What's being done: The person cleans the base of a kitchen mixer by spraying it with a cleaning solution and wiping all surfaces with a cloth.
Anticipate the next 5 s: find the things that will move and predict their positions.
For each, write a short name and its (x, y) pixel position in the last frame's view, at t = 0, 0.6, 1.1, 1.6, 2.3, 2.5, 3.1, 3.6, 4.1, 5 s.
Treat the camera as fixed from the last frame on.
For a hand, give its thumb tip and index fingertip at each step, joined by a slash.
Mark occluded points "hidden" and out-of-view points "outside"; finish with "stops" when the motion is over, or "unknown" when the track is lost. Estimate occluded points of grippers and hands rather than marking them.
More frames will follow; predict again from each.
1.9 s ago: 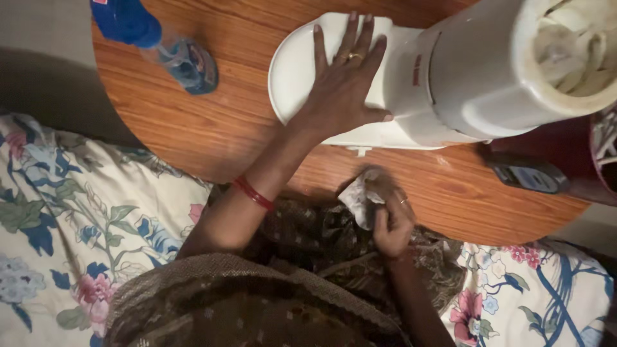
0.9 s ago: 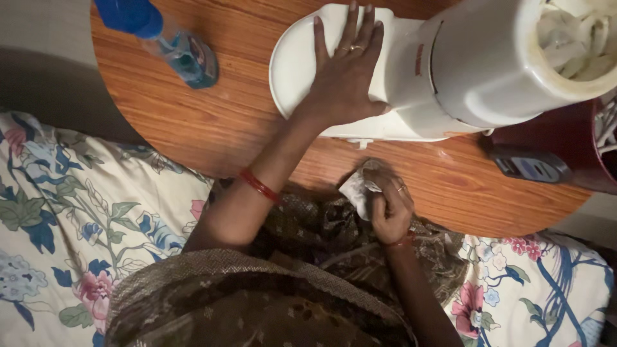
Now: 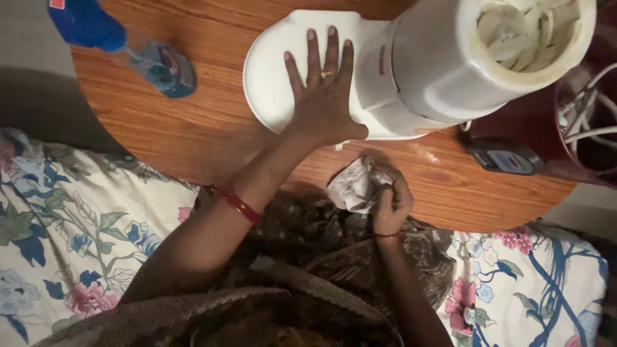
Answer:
white mixer base: (397, 71) (397, 71) (397, 71) (397, 71) (397, 71) (397, 71) (397, 71) (397, 71) (397, 71) (392, 87)
crumpled white cloth: (359, 185) (368, 185) (362, 178) (358, 180) (359, 182) (362, 182) (370, 178) (365, 165) (344, 164) (476, 90)
left hand: (353, 135)/(343, 42) (341, 145)/(347, 127) (338, 146)/(352, 136) (347, 142)/(340, 132) (338, 133)/(333, 142) (327, 109)/(329, 122) (309, 105)/(323, 106) (306, 86)/(303, 85) (306, 97)/(304, 94) (255, 69)/(243, 50)
right hand: (389, 188)/(379, 168) (403, 181)/(399, 160) (389, 176)/(382, 150) (387, 176)/(379, 152) (388, 173)/(382, 151) (391, 176)/(382, 154) (394, 173)/(402, 152) (310, 138)/(306, 121) (332, 155)/(351, 136) (506, 60)/(519, 41)

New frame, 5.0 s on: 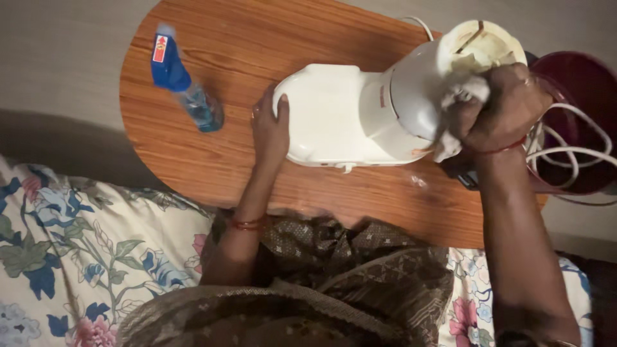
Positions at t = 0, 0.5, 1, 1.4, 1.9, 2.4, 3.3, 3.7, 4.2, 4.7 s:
white mixer base: (395, 111) (397, 133) (392, 101) (386, 98) (383, 83) (390, 80) (394, 83) stops
crumpled white cloth: (458, 111) (464, 94) (443, 42) (436, 43) (351, 113) (349, 115) (359, 156) (347, 140) (379, 165) (412, 165)
left hand: (284, 99)/(272, 85) (284, 110)/(281, 104) (322, 110)/(311, 87) (340, 153)/(341, 102) (335, 149)/(330, 93) (329, 146)/(328, 91) (334, 151)/(331, 94) stops
right hand: (476, 89)/(483, 78) (495, 22)/(501, 3) outside outside (345, 133)/(358, 111) (352, 132)/(355, 119) (374, 141)/(378, 129) (344, 144)/(351, 129) (378, 155)/(384, 141) (435, 138)/(439, 123)

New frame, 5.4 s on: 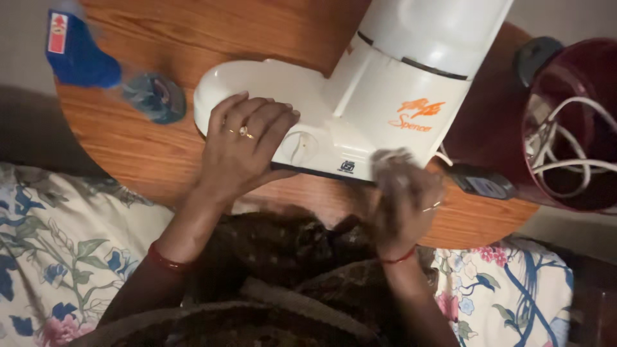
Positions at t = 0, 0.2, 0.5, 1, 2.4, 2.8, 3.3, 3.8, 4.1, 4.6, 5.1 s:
white mixer base: (376, 96) (374, 100) (376, 104) (375, 110) (350, 123) (350, 123) (350, 123) (374, 118) (372, 116) (365, 115) (366, 95)
crumpled white cloth: (390, 166) (411, 141) (392, 171) (375, 162) (445, 109) (455, 119) (470, 133) (439, 48) (404, 55) (394, 193) (491, 106)
left hand: (298, 172)/(293, 116) (298, 174)/(293, 116) (299, 173)/(293, 120) (296, 174)/(290, 128) (275, 169)/(286, 148) (276, 166)/(286, 140) (340, 199)/(322, 101) (413, 115)/(399, 46) (412, 118)/(389, 43) (416, 117)/(396, 50) (421, 80)/(410, 17)
right hand: (388, 161)/(397, 157) (401, 128)/(416, 124) (382, 175)/(386, 164) (366, 159)/(376, 150) (450, 114)/(452, 102) (433, 119)/(428, 105) (468, 138)/(461, 112) (485, 39)/(437, 36) (440, 51)/(409, 50) (450, 187)/(464, 143) (456, 141)/(497, 110)

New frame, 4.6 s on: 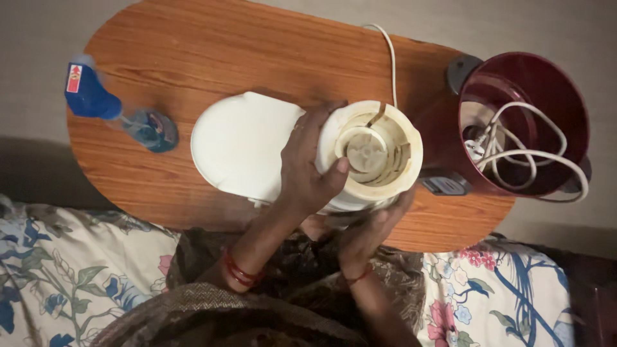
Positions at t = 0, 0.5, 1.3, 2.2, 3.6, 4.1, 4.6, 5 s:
white mixer base: (318, 154) (318, 138) (316, 134) (331, 139) (326, 137) (328, 132) (331, 132) (322, 130)
crumpled white cloth: (352, 216) (421, 140) (391, 175) (340, 180) (349, 190) (341, 165) (336, 164) (318, 163)
left hand: (351, 156)/(334, 104) (356, 126)/(340, 81) (343, 115)/(344, 81) (351, 113)/(349, 91) (354, 139)/(355, 92) (349, 177)/(331, 121) (329, 115)/(333, 96) (323, 87)/(333, 75)
right hand: (393, 208)/(408, 169) (395, 170)/(429, 142) (336, 188)/(371, 179) (447, 104)/(435, 85) (432, 91)/(411, 89) (436, 86)/(414, 83) (436, 84)/(415, 82) (433, 82)/(413, 77)

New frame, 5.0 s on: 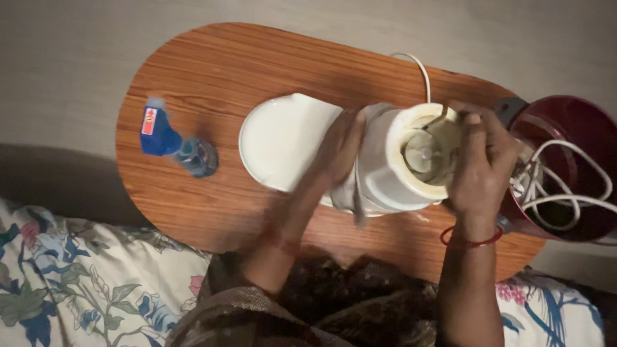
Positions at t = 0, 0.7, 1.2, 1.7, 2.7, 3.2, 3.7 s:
crumpled white cloth: (352, 188) (344, 188) (388, 197) (373, 187) (461, 200) (480, 207) (374, 253)
left hand: (361, 116)/(367, 105) (370, 117)/(378, 107) (403, 205)/(376, 149) (393, 236)/(367, 169) (383, 119)/(400, 100) (387, 134)/(392, 103) (211, 225)/(193, 204)
right hand: (476, 116)/(453, 110) (478, 122)/(455, 112) (486, 119)/(461, 110) (464, 181)/(478, 149) (418, 198)/(444, 167) (459, 191)/(481, 156) (385, 260)/(393, 233)

